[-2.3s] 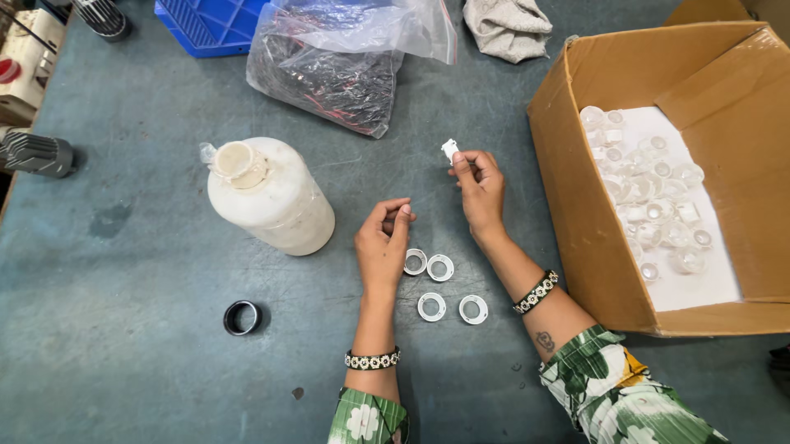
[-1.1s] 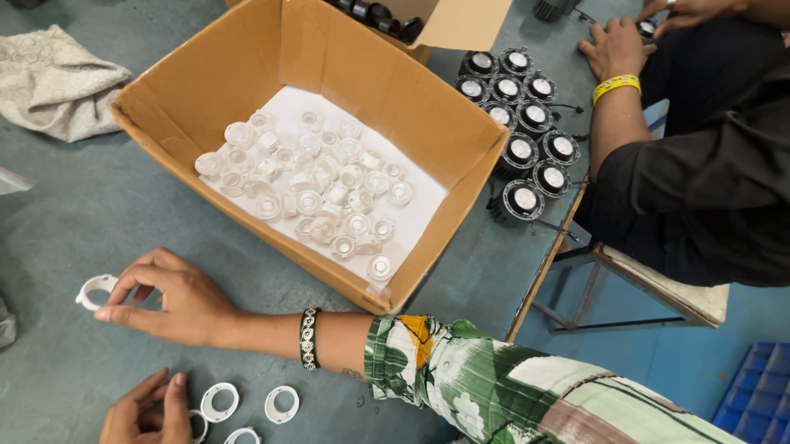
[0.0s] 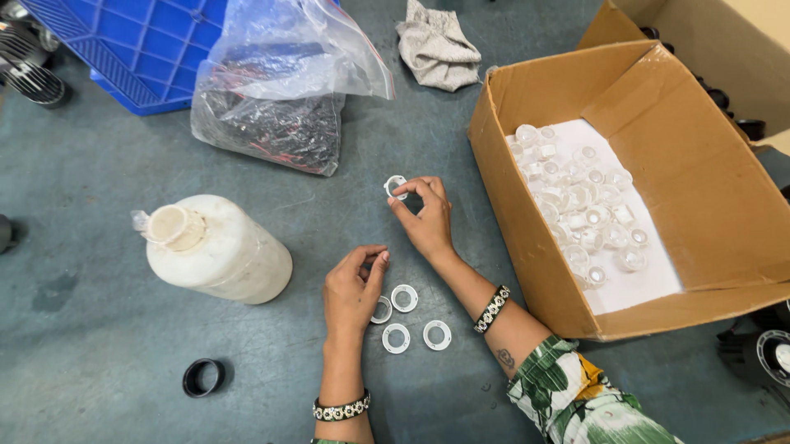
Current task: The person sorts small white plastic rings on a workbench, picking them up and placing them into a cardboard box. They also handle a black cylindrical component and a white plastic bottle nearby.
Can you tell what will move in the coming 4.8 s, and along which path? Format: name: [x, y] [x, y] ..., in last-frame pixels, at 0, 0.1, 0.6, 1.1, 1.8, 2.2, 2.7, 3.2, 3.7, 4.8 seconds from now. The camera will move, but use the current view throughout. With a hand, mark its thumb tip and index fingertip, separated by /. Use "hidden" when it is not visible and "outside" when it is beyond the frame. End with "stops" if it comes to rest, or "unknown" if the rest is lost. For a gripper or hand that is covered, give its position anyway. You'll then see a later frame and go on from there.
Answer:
white plastic ring: [396, 187] [395, 186] [392, 187] [394, 187] [392, 204] [390, 206] stops
left hand: [385, 254]/[381, 247] [385, 254]/[381, 247] [385, 256]/[381, 248] [387, 256]/[382, 248] [385, 256]/[381, 248] [382, 256]/[378, 250] [380, 255]/[376, 250] [372, 255]/[370, 251] [364, 261]/[365, 257] [367, 254]/[365, 249]
right hand: [391, 200]/[398, 193] [392, 201]/[398, 193] [391, 198]/[397, 195] [392, 196]/[399, 194] [388, 211]/[394, 205] [387, 214]/[392, 205] [387, 212]/[393, 202] [442, 145]/[425, 148] [460, 36]/[435, 35] [456, 102]/[434, 102]

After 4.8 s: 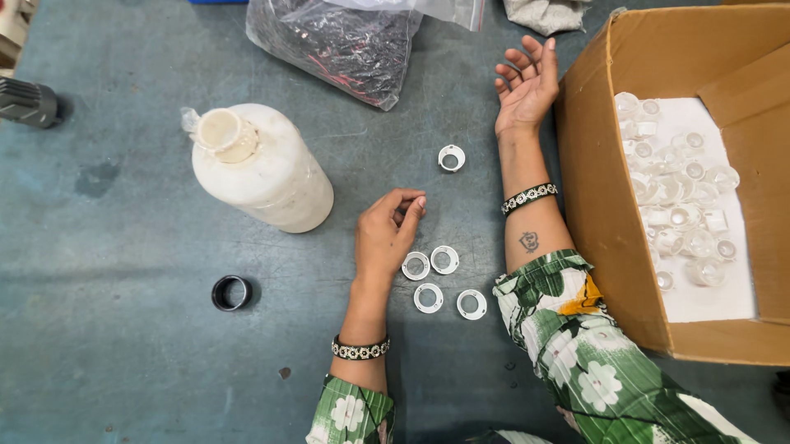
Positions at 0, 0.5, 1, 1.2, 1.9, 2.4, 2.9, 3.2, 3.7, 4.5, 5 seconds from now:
white plastic ring: [452, 158] [452, 158] [452, 158] [452, 158] [452, 158] [452, 158] [452, 158] [452, 158] [439, 149] [430, 160] [431, 160]
left hand: [421, 200]/[419, 194] [423, 200]/[421, 194] [424, 200]/[422, 195] [424, 200]/[423, 195] [427, 198]/[424, 192] [425, 205]/[421, 194] [421, 246]/[431, 178] [408, 216]/[418, 177] [413, 212]/[404, 188] [415, 243]/[408, 225] [437, 257]/[436, 240]
right hand: [555, 47]/[526, 42] [559, 45]/[523, 29] [562, 44]/[520, 30] [562, 43]/[519, 33] [561, 43]/[519, 35] [451, 46]/[433, 36] [345, 137]/[342, 128] [370, 172]/[369, 157] [440, 164]/[441, 156] [430, 172]/[432, 170] [432, 171]/[435, 165]

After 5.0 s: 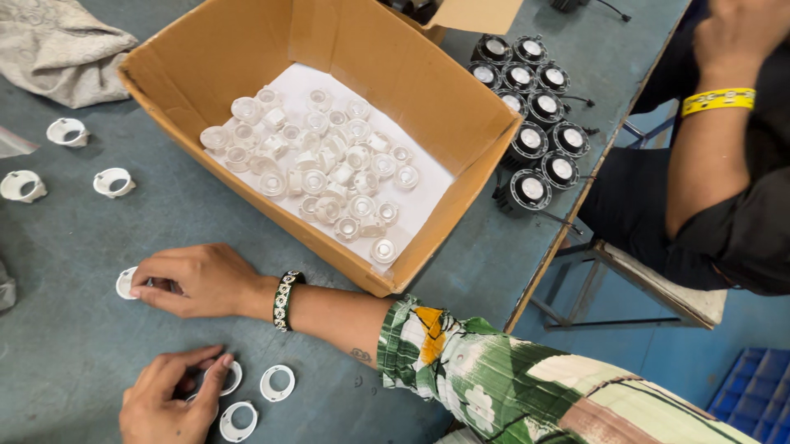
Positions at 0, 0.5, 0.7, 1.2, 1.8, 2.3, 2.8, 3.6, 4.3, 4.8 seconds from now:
white plastic ring: [130, 284] [129, 276] [127, 280] [128, 280] [131, 275] [132, 281] [130, 282] [135, 260] [145, 254] [145, 254]
white plastic ring: [227, 377] [227, 377] [227, 377] [225, 378] [222, 370] [214, 366] [215, 367] [193, 358] [216, 352] [216, 352]
white plastic ring: [114, 183] [114, 183] [114, 183] [114, 183] [114, 183] [114, 183] [114, 183] [114, 183] [126, 146] [86, 129]
white plastic ring: [68, 132] [68, 132] [68, 132] [68, 132] [68, 132] [68, 132] [68, 132] [68, 132] [68, 132] [20, 137]
left hand: [230, 359]/[215, 344] [158, 347]/[155, 351] [163, 346]/[157, 352] [223, 368]/[201, 352] [207, 367]/[196, 353] [202, 365]/[193, 350] [206, 367]/[197, 352] [187, 348]/[180, 340] [185, 354]/[177, 343] [178, 353]/[168, 344]
right hand: [137, 296]/[139, 285] [134, 286]/[142, 278] [134, 288]/[139, 279] [132, 291]/[145, 284] [134, 284]/[145, 277] [134, 290]/[143, 282] [131, 289]/[140, 284] [142, 253]/[153, 253] [137, 143]/[127, 122] [91, 125]/[81, 108]

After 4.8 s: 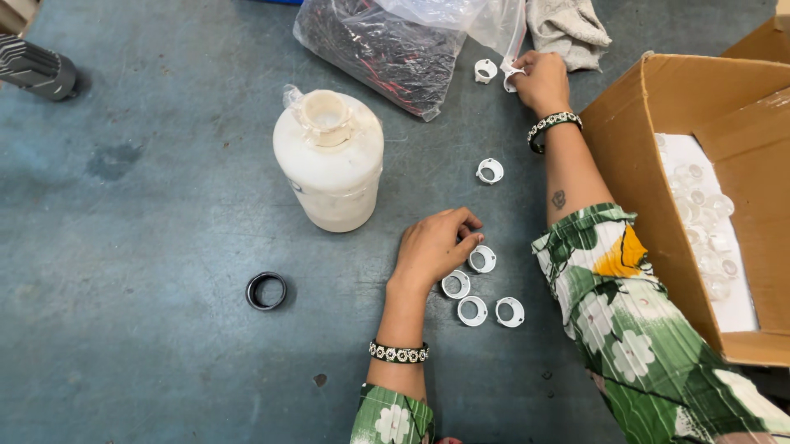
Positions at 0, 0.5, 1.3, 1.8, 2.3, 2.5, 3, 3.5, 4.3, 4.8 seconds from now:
white plastic ring: [511, 80] [499, 79] [532, 215] [528, 245] [535, 248] [530, 248] [546, 232] [539, 222] [537, 227] [533, 228]
white plastic ring: [510, 64] [521, 107] [546, 199] [532, 230] [535, 221] [534, 223] [552, 216] [544, 201] [540, 199] [535, 197]
white plastic ring: [485, 70] [480, 70] [527, 204] [512, 247] [517, 247] [518, 251] [538, 250] [538, 250] [538, 250] [525, 227]
left hand: [480, 237]/[475, 227] [477, 234]/[471, 223] [478, 226]/[473, 216] [480, 217]/[478, 208] [485, 217]/[484, 208] [506, 217]/[503, 204] outside outside outside outside
right hand: [511, 80]/[515, 68] [511, 83]/[493, 69] [538, 217]/[533, 207] [518, 246]/[516, 233] [532, 244]/[519, 229] [526, 241]/[516, 225] [542, 225]/[544, 204] [556, 215]/[550, 203] [552, 209]/[549, 201] [533, 216]/[517, 213]

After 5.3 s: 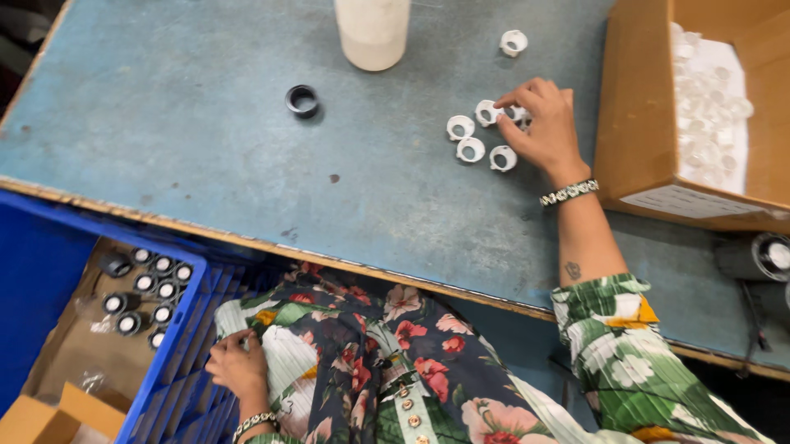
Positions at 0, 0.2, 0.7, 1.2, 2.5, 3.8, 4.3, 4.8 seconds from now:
white plastic ring: [513, 43] [513, 43] [513, 43] [513, 43] [513, 43] [513, 43] [498, 37] [498, 90]
white plastic ring: [460, 127] [460, 127] [460, 127] [452, 140] [431, 129] [394, 164] stops
white plastic ring: [489, 112] [478, 115] [469, 111] [477, 132] [459, 126] [419, 168] stops
white plastic ring: [470, 149] [470, 149] [470, 149] [462, 159] [440, 150] [391, 189] stops
white plastic ring: [502, 158] [493, 162] [481, 149] [489, 161] [462, 154] [416, 193] stops
white plastic ring: [516, 111] hidden hidden hidden [496, 108] stops
right hand: [504, 122]/[501, 111] [490, 145]/[474, 125] [480, 144]/[460, 113] [490, 159]/[478, 133] [466, 155]/[436, 138] [444, 165]/[427, 154] [502, 63]/[490, 59] [527, 90]/[515, 77]

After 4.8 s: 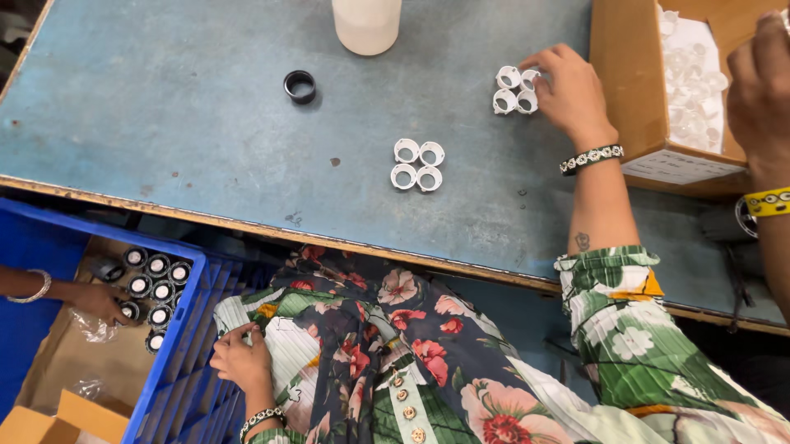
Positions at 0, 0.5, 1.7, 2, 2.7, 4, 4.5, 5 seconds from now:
white plastic ring: [509, 78] [512, 73] [502, 76] [495, 76] [511, 103] [492, 114] [492, 133] [498, 146]
white plastic ring: [406, 150] [406, 150] [406, 150] [406, 150] [406, 150] [392, 151] [408, 179] [403, 180]
white plastic ring: [431, 154] [431, 154] [431, 154] [431, 154] [431, 154] [417, 157] [429, 186] [423, 190]
white plastic ring: [428, 179] [428, 179] [428, 179] [428, 179] [428, 179] [420, 181] [424, 211] [412, 213]
white plastic ring: [526, 102] hidden [526, 107] [516, 104] [519, 131] [498, 141] hidden hidden
white plastic ring: [504, 101] [510, 93] [496, 97] [492, 97] [502, 120] [480, 131] [481, 151] [486, 165]
left hand: [258, 328]/[254, 328] [258, 326]/[253, 324] [260, 331]/[257, 329] [259, 331]/[256, 329] [268, 336]/[263, 333] [409, 179]/[407, 162] [414, 209]/[426, 190] [398, 211]/[410, 200]
right hand: [537, 78]/[526, 65] [523, 101]/[510, 70] [532, 102]/[494, 72] [519, 102]/[492, 71] [525, 123]/[510, 119] [498, 136]/[481, 133] [489, 139]/[490, 126] [494, 172]/[489, 165]

